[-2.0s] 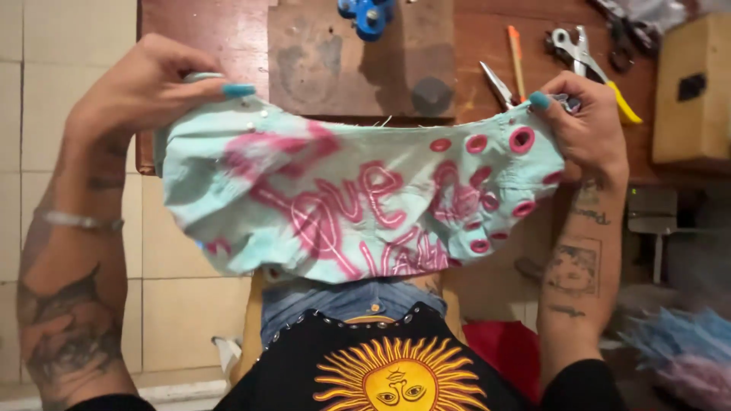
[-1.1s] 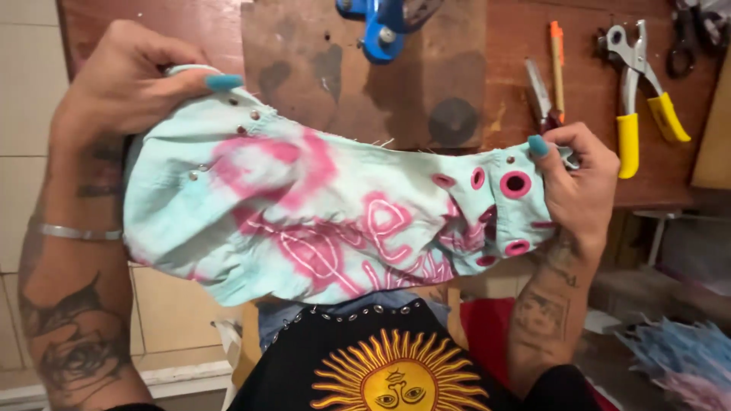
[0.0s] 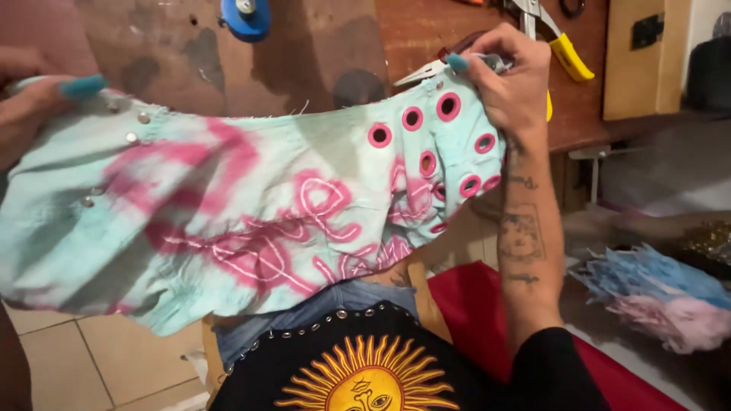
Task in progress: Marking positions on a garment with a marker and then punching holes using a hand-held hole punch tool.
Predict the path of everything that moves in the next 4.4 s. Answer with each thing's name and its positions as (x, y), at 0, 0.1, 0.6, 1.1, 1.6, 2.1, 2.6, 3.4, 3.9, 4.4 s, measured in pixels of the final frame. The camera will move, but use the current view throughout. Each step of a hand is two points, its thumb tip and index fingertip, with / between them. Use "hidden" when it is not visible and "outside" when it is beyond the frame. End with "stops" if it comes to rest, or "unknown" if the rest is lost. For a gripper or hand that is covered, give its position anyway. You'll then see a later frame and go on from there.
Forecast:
mint and pink garment with eyelets: (257, 203) (256, 202) (255, 204) (256, 193) (274, 202) (282, 194) (269, 195) (298, 213) (292, 201) (277, 213)
red-handled needle-nose pliers: (440, 65) (440, 65) (439, 49) (434, 30) (429, 11) stops
left hand: (79, 79)/(66, 102) (77, 76)/(62, 96) (76, 51)/(74, 60) (54, 55)/(35, 73) (12, 24)/outside outside/(41, 57) (8, 8)/(21, 56) (196, 173)/(115, 123) (191, 115)/(103, 75) (89, 102)/outside
right hand: (457, 50)/(469, 55) (454, 46)/(466, 51) (506, 28)/(478, 38) unknown

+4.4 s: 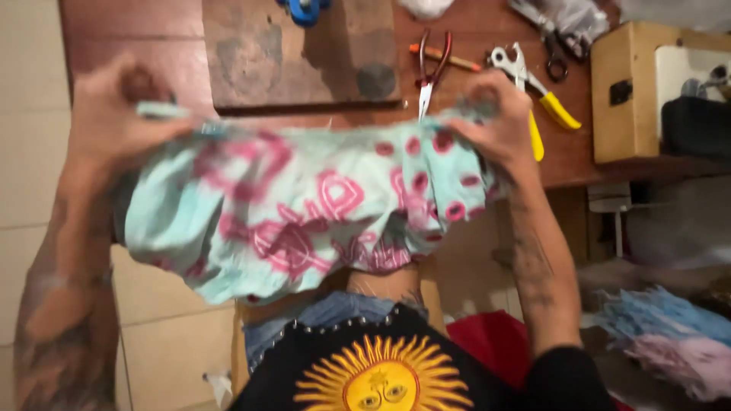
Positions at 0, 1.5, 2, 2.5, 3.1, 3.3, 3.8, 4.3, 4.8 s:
mint and pink garment with eyelets: (314, 203) (316, 182) (307, 182) (312, 179) (323, 174) (329, 155) (334, 151) (339, 142) (350, 167)
orange marker pen: (445, 57) (445, 57) (439, 44) (455, 85) (475, 139) (474, 134) (489, 144) (476, 154) (474, 148)
left hand: (209, 119)/(169, 92) (397, 239)/(438, 184) (400, 196)/(435, 184) (400, 198)/(437, 186) (397, 198)/(431, 187) (405, 178)/(423, 172) (402, 171)/(420, 160) (400, 163)/(405, 161) (335, 192)/(359, 170)
right hand: (433, 119)/(461, 88) (448, 65)/(463, 75) (465, 58)/(471, 49) (507, 55)/(527, 63) (448, 138)/(454, 134) (462, 130)/(462, 131) (485, 134)/(485, 146) (464, 143)/(461, 161) (461, 140)/(463, 151)

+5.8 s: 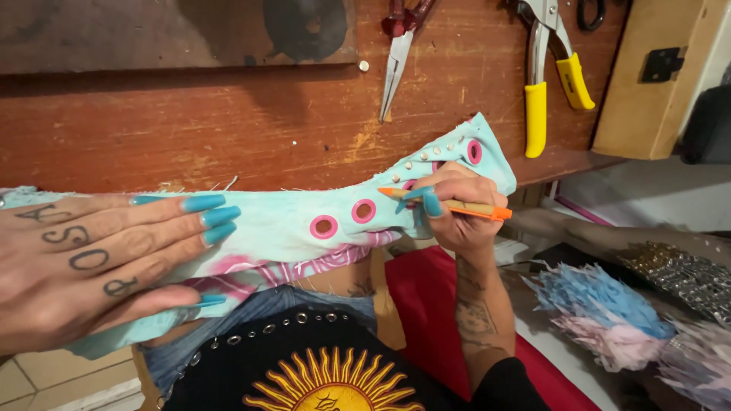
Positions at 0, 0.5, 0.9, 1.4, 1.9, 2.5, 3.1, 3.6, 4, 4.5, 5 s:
mint and pink garment with eyelets: (268, 234) (266, 233) (263, 233) (255, 253) (202, 280) (227, 250) (227, 247) (226, 248) (231, 242) (227, 247) (230, 240)
orange marker pen: (448, 204) (445, 202) (446, 200) (474, 171) (464, 113) (420, 146) (412, 132) (409, 129) (408, 129) (406, 130) (447, 115)
left hand: (192, 302)/(205, 239) (194, 297)/(204, 236) (193, 296)/(202, 237) (193, 299)/(207, 243) (153, 262)/(167, 212) (162, 259)/(158, 195) (164, 263)/(160, 195) (161, 262)/(162, 188) (164, 260)/(166, 185) (162, 261)/(164, 188) (159, 261)/(162, 192)
right hand: (429, 196)/(425, 206) (425, 194)/(426, 203) (425, 192)/(423, 204) (461, 156)/(465, 162) (449, 93)/(451, 102) (406, 150)/(401, 143) (392, 132)/(401, 132) (387, 129)/(397, 124) (387, 129)/(397, 123) (386, 130)/(395, 124) (429, 111)/(434, 110)

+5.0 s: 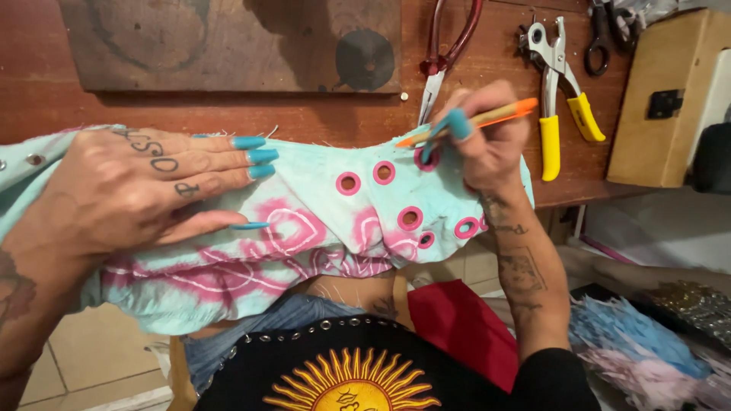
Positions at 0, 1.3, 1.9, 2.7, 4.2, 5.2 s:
mint and pink garment with eyelets: (291, 217) (275, 222) (278, 220) (267, 222) (266, 218) (253, 223)
orange marker pen: (468, 124) (412, 138) (412, 141) (399, 129) (389, 132) (374, 130)
left hand: (239, 227)/(248, 175) (234, 226)/(246, 176) (237, 228)/(249, 176) (236, 233)/(244, 182) (235, 230)/(243, 181) (233, 241)/(239, 185)
right hand: (454, 120)/(458, 121) (393, 144)/(393, 140) (394, 145)/(393, 143) (379, 130)/(378, 130) (369, 137)/(371, 133) (357, 135)/(354, 132)

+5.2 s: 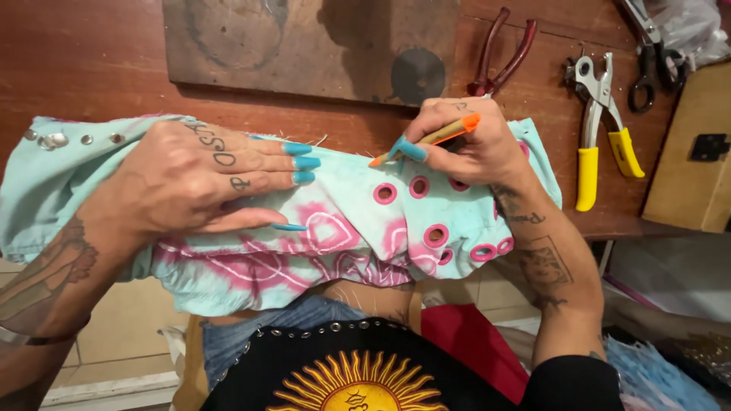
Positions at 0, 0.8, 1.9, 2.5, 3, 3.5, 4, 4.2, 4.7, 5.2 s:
orange marker pen: (426, 140) (422, 141) (410, 141) (400, 138) (399, 139) (400, 139) (400, 140) (402, 140) (387, 146) (387, 145)
right hand: (409, 144)/(406, 141) (409, 145)/(405, 140) (391, 146)/(388, 144) (385, 141)/(380, 137) (387, 141)/(380, 137) (384, 142)/(380, 140) (383, 143)/(381, 140) (384, 141)/(383, 139) (383, 154)/(371, 145) (381, 154)/(374, 143)

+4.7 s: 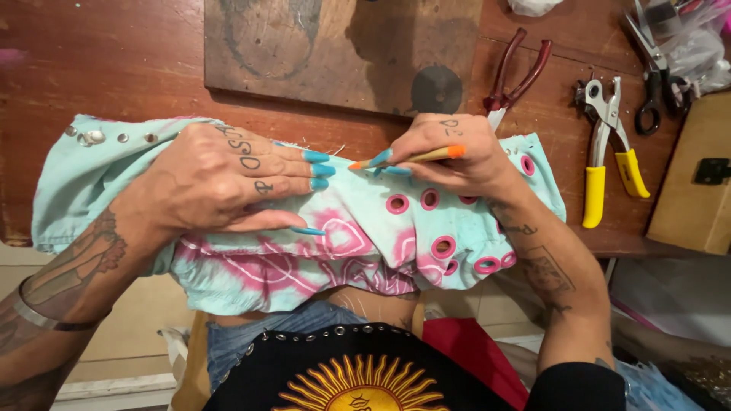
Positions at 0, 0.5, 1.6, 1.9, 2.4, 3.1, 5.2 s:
mint and pink garment with eyelets: (318, 217) (317, 217) (317, 216) (318, 215) (313, 220) (320, 241) (333, 236)
orange marker pen: (409, 159) (409, 158) (416, 154) (409, 158) (533, 189) (594, 207) hidden
left hand: (305, 228)/(311, 186) (304, 227)/(310, 186) (304, 227)/(309, 186) (305, 225)/(308, 186) (303, 226)/(312, 187) (124, 215)/(56, 154) (259, 206)/(284, 177)
right hand: (405, 166)/(393, 157) (403, 166)/(396, 156) (409, 159)/(400, 150) (402, 166)/(396, 157) (493, 212)/(503, 192) (544, 216)/(556, 219) (585, 150)/(636, 106)

